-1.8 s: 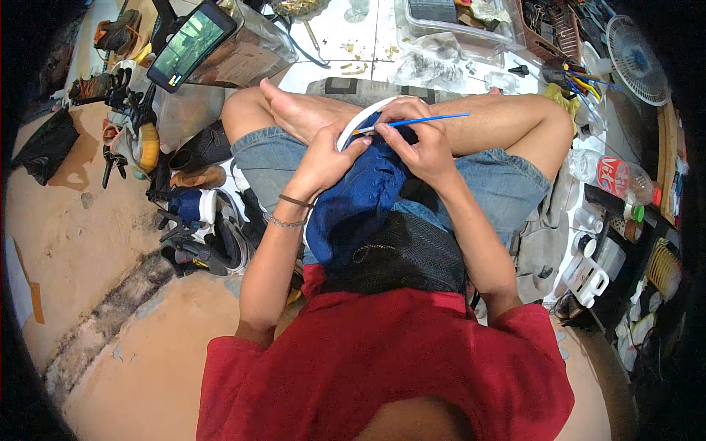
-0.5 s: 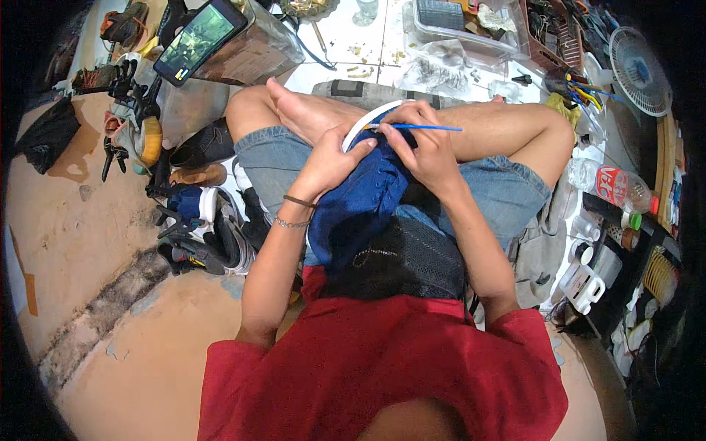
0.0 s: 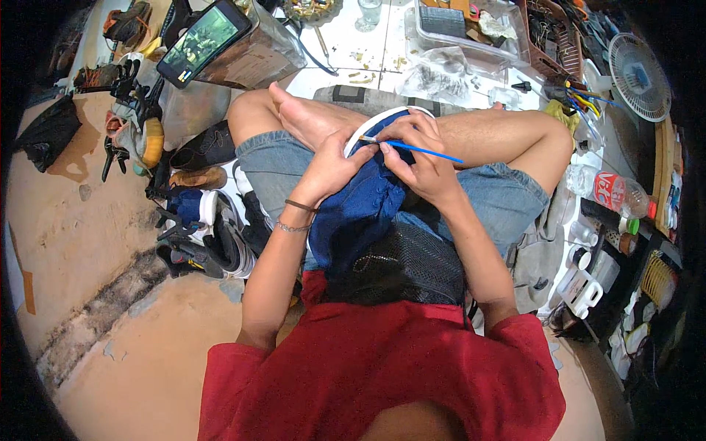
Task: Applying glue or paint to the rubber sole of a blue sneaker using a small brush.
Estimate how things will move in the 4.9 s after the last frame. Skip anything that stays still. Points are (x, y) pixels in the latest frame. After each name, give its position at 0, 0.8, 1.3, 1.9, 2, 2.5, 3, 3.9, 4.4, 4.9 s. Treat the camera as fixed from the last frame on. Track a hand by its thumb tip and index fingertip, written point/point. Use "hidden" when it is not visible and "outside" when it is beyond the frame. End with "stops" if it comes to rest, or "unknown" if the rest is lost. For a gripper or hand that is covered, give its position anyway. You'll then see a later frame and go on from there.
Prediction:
blue sneaker with white sole: (361, 198) (361, 202) (360, 202) (360, 198) (360, 200) (361, 202) (373, 200) (367, 186) (357, 202) (358, 197)
thin blue paintbrush: (411, 148) (401, 146) (407, 136) (411, 128) (408, 132) (399, 143) (397, 144) (432, 117) (402, 140) (417, 120)
left hand: (374, 150)/(374, 134) (373, 150)/(370, 134) (375, 150)/(370, 133) (373, 155)/(372, 139) (373, 160)/(374, 145) stops
right hand: (382, 152)/(384, 141) (373, 154)/(379, 139) (380, 141)/(384, 132) (383, 137)/(388, 127) (382, 141)/(386, 131) (372, 160)/(374, 150) (379, 153)/(379, 139) (399, 125)/(402, 113) (377, 149)/(380, 138) (394, 129)/(396, 121)

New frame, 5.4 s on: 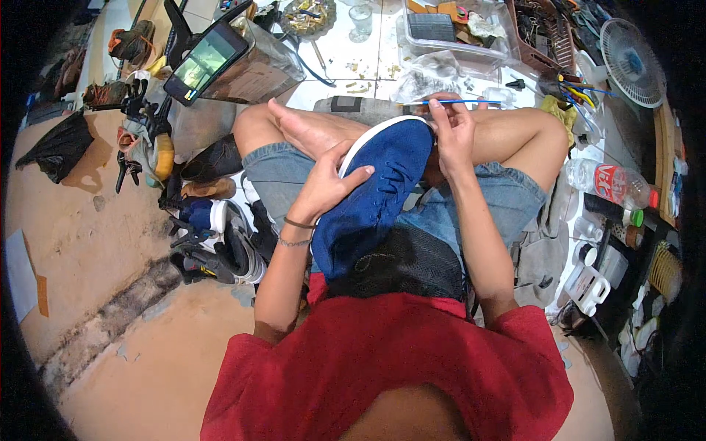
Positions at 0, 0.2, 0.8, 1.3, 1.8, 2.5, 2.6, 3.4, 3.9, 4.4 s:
blue sneaker with white sole: (372, 193) (372, 198) (362, 213) (357, 197) (351, 178) stops
thin blue paintbrush: (452, 101) (453, 103) (430, 113) (429, 80) (429, 106) (460, 151) (465, 157) (469, 290) (405, 67) hidden
left hand: (373, 170)/(369, 147) (375, 174)/(370, 146) (374, 161)/(365, 144) (365, 138)/(362, 131) (367, 128)/(363, 113) (379, 161)/(381, 153) (384, 167)/(383, 156) (349, 177)/(346, 168) (275, 122)/(267, 120) (274, 119)/(268, 120)
right hand: (429, 103)/(426, 98) (436, 102)/(432, 95) (417, 106)/(416, 93) (425, 77)/(415, 76) (395, 111)/(398, 109) (421, 145)/(425, 145) (427, 149)/(431, 149) (469, 240)/(475, 232) (413, 68)/(414, 56) (333, 74)/(343, 67)

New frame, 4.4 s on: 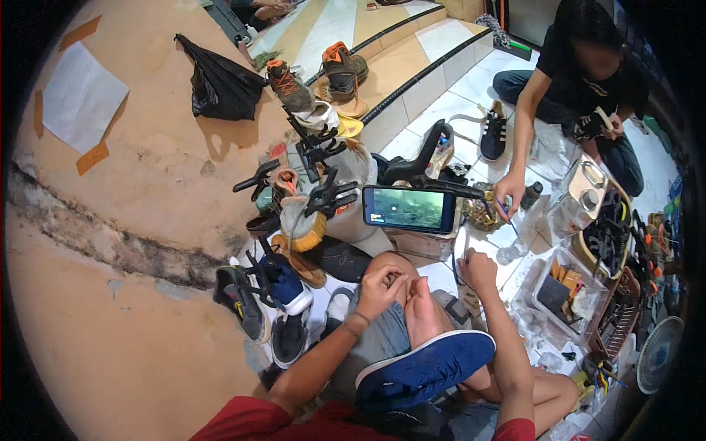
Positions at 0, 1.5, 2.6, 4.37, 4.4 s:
wooden-handled brush: (466, 245) (546, 324) (545, 327) (533, 233) (533, 234)
left hand: (406, 275)/(401, 271) (444, 206)/(451, 198) (221, 246)/(205, 230) (372, 262)/(370, 282) (371, 262)/(371, 281)
right hand: (461, 261)/(471, 261) (529, 314)/(528, 314) (526, 318)/(526, 320) (515, 249)/(521, 247) (515, 249)/(522, 247)

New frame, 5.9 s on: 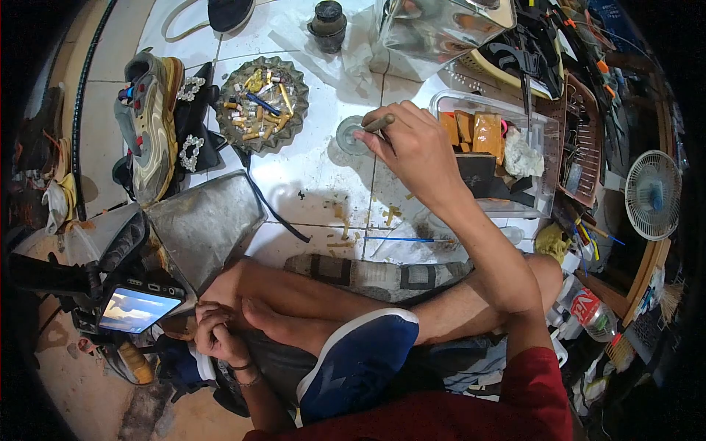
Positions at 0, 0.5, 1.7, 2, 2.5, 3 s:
blue sneaker with white sole: (353, 369) (353, 369) (353, 369) (353, 369) (362, 378) (360, 383)
wooden-handled brush: (377, 125) (371, 128) hidden hidden (445, 299) (439, 344)
left hand: (214, 318)/(225, 316) (214, 317)/(222, 315) (214, 315)/(212, 310) (314, 324)/(305, 311) (372, 359)/(369, 327) (370, 365)/(370, 339)
right hand: (360, 143)/(371, 128) (360, 147)/(372, 130) (364, 114)/(392, 110) (381, 106)/(401, 102) (428, 295)/(417, 281) (407, 342)/(405, 320)

